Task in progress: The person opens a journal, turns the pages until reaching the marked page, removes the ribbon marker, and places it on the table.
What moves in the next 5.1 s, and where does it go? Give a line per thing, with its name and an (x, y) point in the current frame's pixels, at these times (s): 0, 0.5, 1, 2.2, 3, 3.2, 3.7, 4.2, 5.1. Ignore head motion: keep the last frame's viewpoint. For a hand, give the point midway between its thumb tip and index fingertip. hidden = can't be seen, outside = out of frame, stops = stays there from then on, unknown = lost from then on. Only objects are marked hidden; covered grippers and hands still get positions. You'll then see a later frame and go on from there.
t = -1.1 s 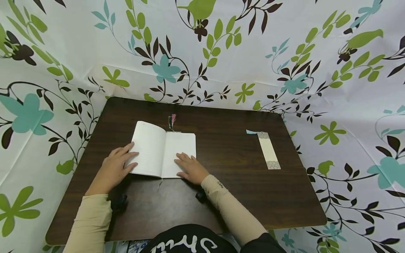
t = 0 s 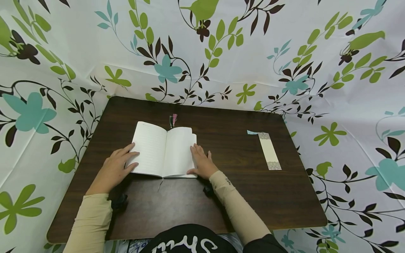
cream bookmark with lavender tassel: hidden hidden (173, 151) (172, 153) (179, 151) (188, 152) (207, 151) (225, 150) (245, 151)
left hand: (133, 161) (133, 161) (131, 151) (134, 161) unknown
right hand: (186, 161) (176, 157) (154, 172) (175, 147) (178, 150) (187, 150) (208, 150) (227, 150) (248, 150)

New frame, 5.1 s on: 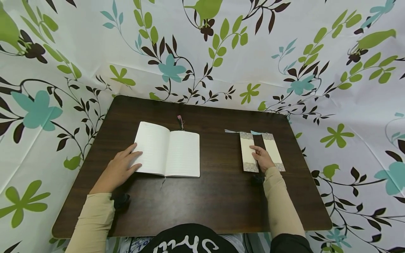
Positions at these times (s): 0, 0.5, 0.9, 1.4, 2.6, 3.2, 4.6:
right hand: (251, 151) (255, 151) (255, 151) (255, 152) (201, 152) (189, 164) (160, 163)

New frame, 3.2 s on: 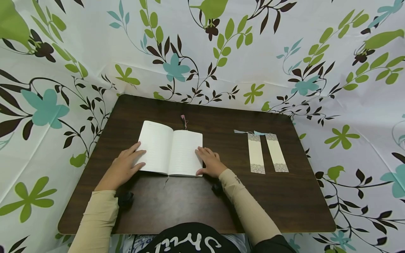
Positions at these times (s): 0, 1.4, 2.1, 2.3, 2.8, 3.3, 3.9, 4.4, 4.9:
right hand: (193, 163) (163, 162) (163, 172) (175, 166) (188, 168) (189, 167) (186, 165) (180, 158) (158, 172)

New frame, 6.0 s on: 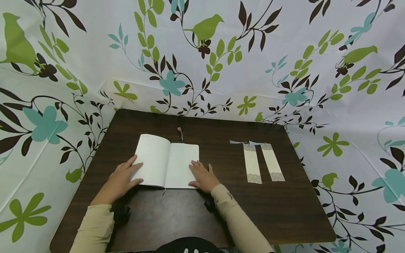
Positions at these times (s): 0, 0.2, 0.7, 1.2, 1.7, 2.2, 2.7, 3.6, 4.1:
pale green bookmark with dark green tassel: hidden hidden hidden hidden (176, 162) (176, 162) (175, 165) (178, 164) (201, 162)
right hand: (186, 177) (190, 177) (188, 175) (185, 166) (162, 177) (157, 183) (178, 164) (176, 164) (200, 162)

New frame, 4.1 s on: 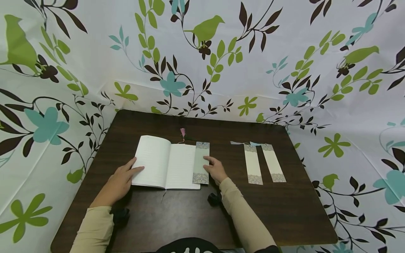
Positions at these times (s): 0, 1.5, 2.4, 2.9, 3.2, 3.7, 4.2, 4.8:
pale green bookmark with dark green tassel: (202, 163) (232, 165) stops
right hand: (201, 163) (233, 165) (203, 170) (190, 179) (190, 169) (160, 183) (166, 183) (190, 177)

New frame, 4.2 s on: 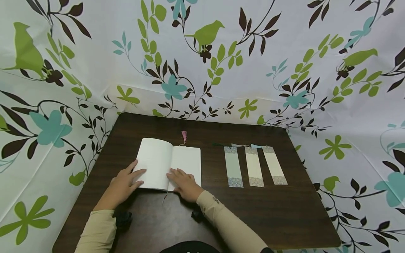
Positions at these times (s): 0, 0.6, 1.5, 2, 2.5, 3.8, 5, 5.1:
right hand: (167, 185) (191, 179) (181, 171) (175, 174) (168, 169) (191, 179) (170, 174) (164, 177)

